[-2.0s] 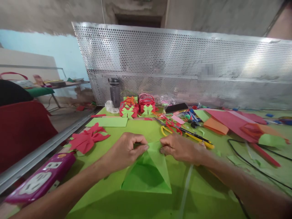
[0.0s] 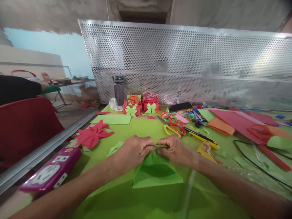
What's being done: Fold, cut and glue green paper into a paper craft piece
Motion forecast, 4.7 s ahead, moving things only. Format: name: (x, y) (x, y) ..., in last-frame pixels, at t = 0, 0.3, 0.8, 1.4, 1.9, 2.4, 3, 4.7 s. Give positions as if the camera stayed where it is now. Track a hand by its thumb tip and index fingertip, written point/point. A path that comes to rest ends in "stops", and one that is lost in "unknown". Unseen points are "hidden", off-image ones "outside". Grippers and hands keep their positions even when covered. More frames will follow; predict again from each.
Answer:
folded green paper craft piece: (155, 169) (155, 168) (158, 171) (161, 167) (162, 159) (164, 153) (155, 139) (157, 152)
left hand: (152, 147)/(149, 155) (155, 143)/(153, 147) (150, 150)/(141, 154) (149, 149)/(137, 152) (142, 150)/(145, 154) (151, 139)/(152, 147) (154, 135)/(147, 144) (148, 151)/(138, 163)
right hand: (159, 152)/(162, 156) (159, 150)/(167, 153) (156, 148)/(160, 155) (159, 143)/(163, 150) (162, 138)/(165, 144) (164, 134)/(165, 140) (159, 157)/(160, 151) (160, 171)/(151, 179)

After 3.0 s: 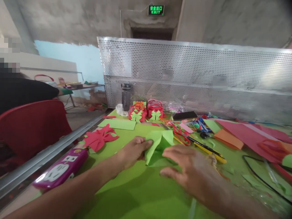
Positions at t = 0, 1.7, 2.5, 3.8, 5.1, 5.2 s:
folded green paper craft piece: (160, 147) (161, 160) (157, 159) (160, 156) stops
left hand: (158, 142)/(152, 151) (153, 158)/(142, 170) (150, 158)/(138, 171) (141, 171)/(144, 175) (155, 174)/(160, 169) (153, 171)/(160, 169)
right hand: (163, 165)/(165, 159) (163, 181)/(154, 188) (160, 178)/(152, 183) (161, 174)/(163, 184) (160, 173)/(156, 178) (163, 173)/(157, 176)

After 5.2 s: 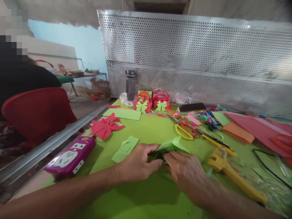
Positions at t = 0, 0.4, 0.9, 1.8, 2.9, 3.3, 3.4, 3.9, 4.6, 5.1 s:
folded green paper craft piece: (171, 147) (165, 145) (164, 147) (163, 160) (155, 162) (160, 167) (160, 167) (158, 164) (156, 167) (157, 156)
left hand: (163, 162)/(170, 159) (154, 155)/(154, 158) (149, 150)/(146, 155) (155, 152)/(158, 143) (156, 145)/(157, 137) (160, 155)/(165, 162) (160, 155)/(163, 162) (156, 155)/(159, 161) (156, 152)/(157, 157) (157, 145)/(159, 141)
right hand: (171, 163)/(165, 165) (168, 163)/(161, 163) (157, 174)/(152, 161) (168, 152)/(161, 139) (166, 157)/(172, 160) (166, 156)/(177, 160) (165, 157)/(173, 160) (166, 171)/(168, 165) (171, 179)/(166, 165) (164, 152)/(171, 164)

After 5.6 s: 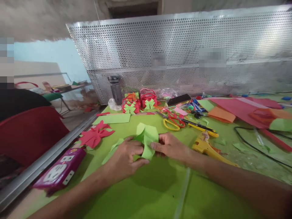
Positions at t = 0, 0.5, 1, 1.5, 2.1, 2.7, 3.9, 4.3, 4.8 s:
folded green paper craft piece: (146, 139) (143, 137) (145, 136) (146, 134) (146, 136) (146, 136) (144, 132) stops
left hand: (149, 160)/(145, 162) (146, 156)/(144, 160) (146, 154)/(138, 160) (143, 151)/(137, 156) (142, 152)/(136, 157) (144, 149)/(141, 155) (143, 144)/(137, 152) (144, 141)/(140, 152) (145, 144)/(140, 157)
right hand: (148, 148)/(153, 150) (148, 154)/(148, 149) (150, 142)/(156, 151) (151, 142)/(155, 149) (149, 147)/(157, 155) (150, 151)/(156, 156) (151, 156)/(154, 158) (155, 150)/(155, 156) (149, 148)/(154, 155)

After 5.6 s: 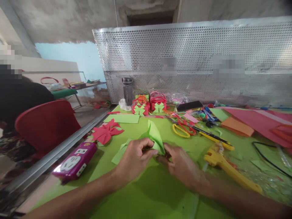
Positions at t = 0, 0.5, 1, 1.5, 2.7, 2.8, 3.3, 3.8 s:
left hand: (157, 151)/(157, 152) (156, 149)/(155, 152) (153, 149)/(156, 138) (155, 151)/(159, 144) (154, 153)/(150, 156) (155, 153)/(151, 157) (156, 153)/(152, 157) (155, 150)/(153, 151)
right hand: (161, 156)/(160, 156) (162, 155)/(161, 157) (162, 152)/(159, 149) (161, 152)/(158, 148) (160, 156)/(161, 154) (160, 156)/(161, 146) (158, 155)/(163, 163) (162, 153)/(167, 163)

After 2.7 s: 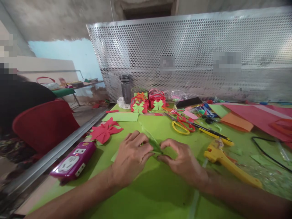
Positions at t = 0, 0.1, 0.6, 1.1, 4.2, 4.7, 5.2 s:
folded green paper craft piece: (151, 141) (151, 140) (151, 140) (152, 139) (156, 128) (157, 128) (158, 126)
left hand: (153, 151)/(150, 154) (154, 151)/(151, 155) (155, 151)/(152, 155) (154, 148)/(152, 150) (142, 131)/(144, 147) (144, 135)/(140, 143) (145, 137)/(144, 154)
right hand: (160, 153)/(161, 152) (160, 154)/(160, 144) (157, 153)/(163, 160) (161, 150)/(167, 161) unknown

